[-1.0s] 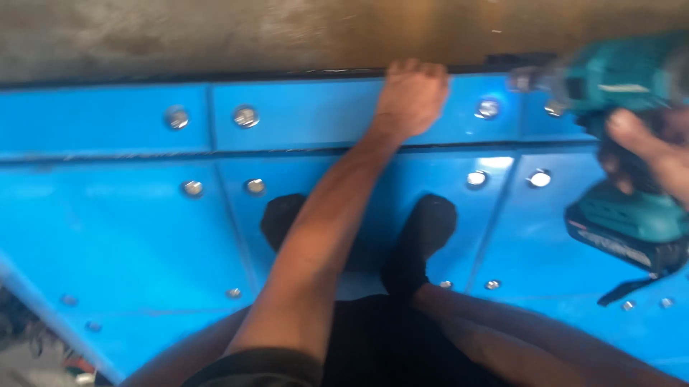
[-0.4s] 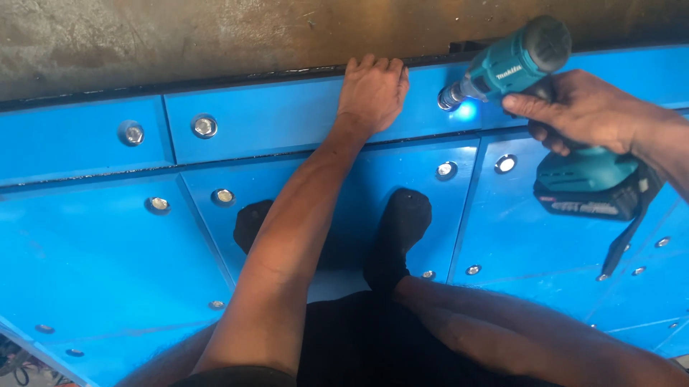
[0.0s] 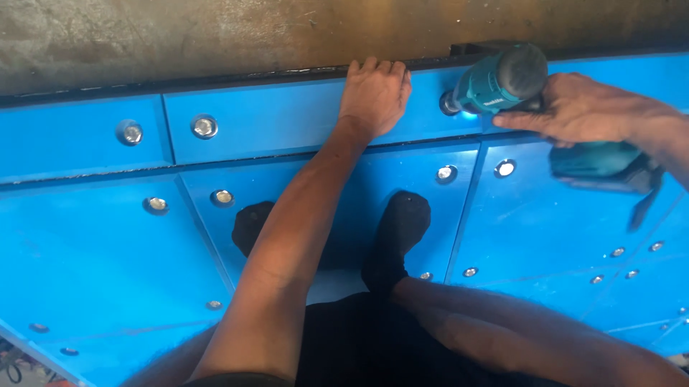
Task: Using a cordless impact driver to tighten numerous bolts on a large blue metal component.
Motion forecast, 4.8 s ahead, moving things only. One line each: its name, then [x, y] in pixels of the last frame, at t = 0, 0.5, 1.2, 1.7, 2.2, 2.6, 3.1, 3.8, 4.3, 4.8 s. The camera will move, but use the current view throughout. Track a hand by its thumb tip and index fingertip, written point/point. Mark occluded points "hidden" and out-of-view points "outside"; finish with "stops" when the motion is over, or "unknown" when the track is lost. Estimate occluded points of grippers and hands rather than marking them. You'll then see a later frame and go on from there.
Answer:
teal cordless impact driver: [544, 114] [542, 115] [538, 121] [531, 131] [519, 89] [544, 124] [269, 151] [220, 118] [231, 118] [249, 112]
left hand: [405, 78]/[394, 79] [404, 77]/[392, 78] [403, 79]/[390, 77] [172, 112]/[155, 78] [165, 121]/[150, 92] [164, 121]/[157, 95] [157, 125]/[148, 101] [153, 123]/[145, 102] [156, 124]/[147, 102] [158, 126]/[150, 105]
right hand: [502, 126]/[529, 113] [493, 127]/[526, 121] [486, 128]/[536, 142] [480, 135]/[531, 142] [492, 122]/[498, 106] [512, 135]/[550, 142] [229, 155]/[287, 166] [193, 146]/[247, 125] [199, 159]/[251, 125] [220, 149]/[262, 112]

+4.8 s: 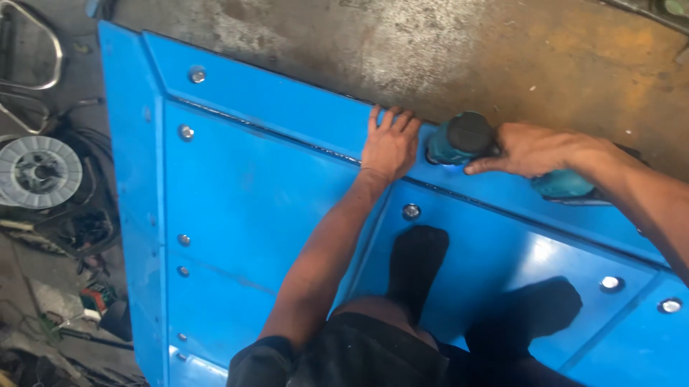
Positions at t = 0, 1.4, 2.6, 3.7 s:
teal cordless impact driver: [506, 157] [502, 150] outside outside
left hand: [414, 136]/[419, 119] [413, 138]/[421, 120] outside outside
right hand: [471, 173]/[503, 160] [461, 175]/[495, 167] outside outside

